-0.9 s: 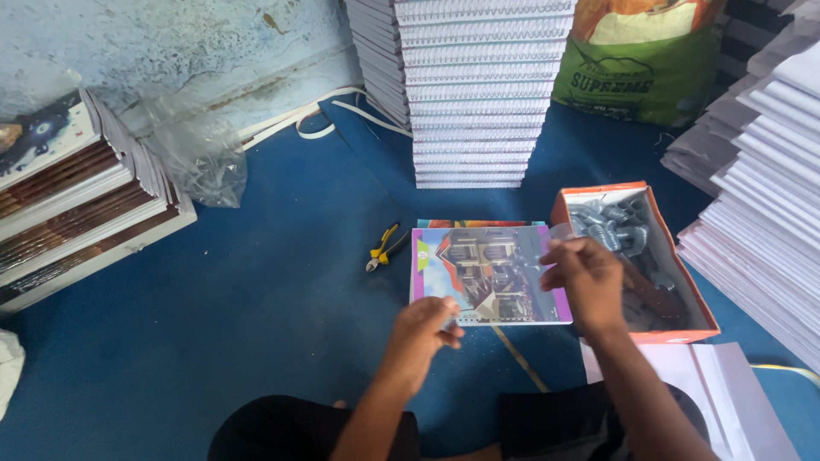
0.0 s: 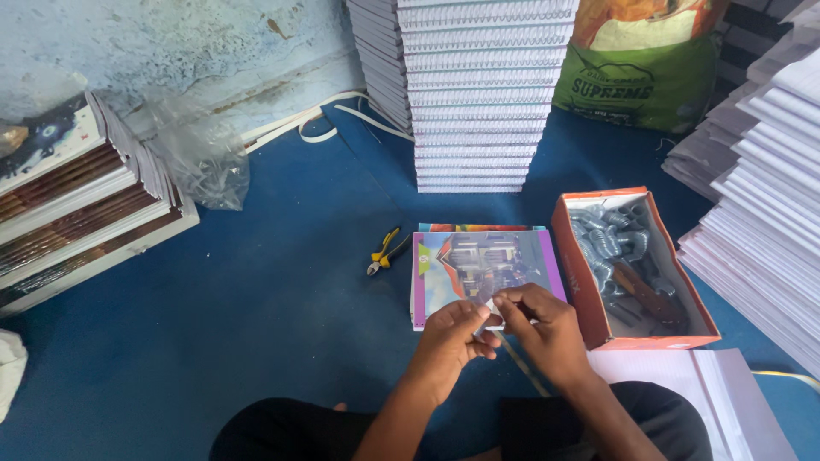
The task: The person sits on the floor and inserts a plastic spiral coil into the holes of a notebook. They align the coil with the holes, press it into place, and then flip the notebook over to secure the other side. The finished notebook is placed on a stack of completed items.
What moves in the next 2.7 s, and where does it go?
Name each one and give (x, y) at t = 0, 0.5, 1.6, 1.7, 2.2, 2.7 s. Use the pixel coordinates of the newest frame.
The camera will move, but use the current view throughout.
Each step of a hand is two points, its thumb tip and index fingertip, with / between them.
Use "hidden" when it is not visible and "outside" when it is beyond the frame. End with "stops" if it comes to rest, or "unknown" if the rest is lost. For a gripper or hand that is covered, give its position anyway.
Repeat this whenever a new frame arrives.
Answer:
clear plastic spiral coil: (507, 289) (510, 281) (466, 267) (453, 269) (435, 262) (452, 265)
left hand: (483, 309)/(485, 319) (477, 298)/(487, 316) (357, 277)/(363, 295) (320, 281)/(322, 301) (208, 303)/(203, 314) (306, 281)/(312, 300)
right hand: (501, 303)/(498, 299) (502, 307)/(506, 298) (592, 253)/(576, 257) (607, 252)/(592, 252) (654, 242)/(653, 243) (607, 248)/(598, 250)

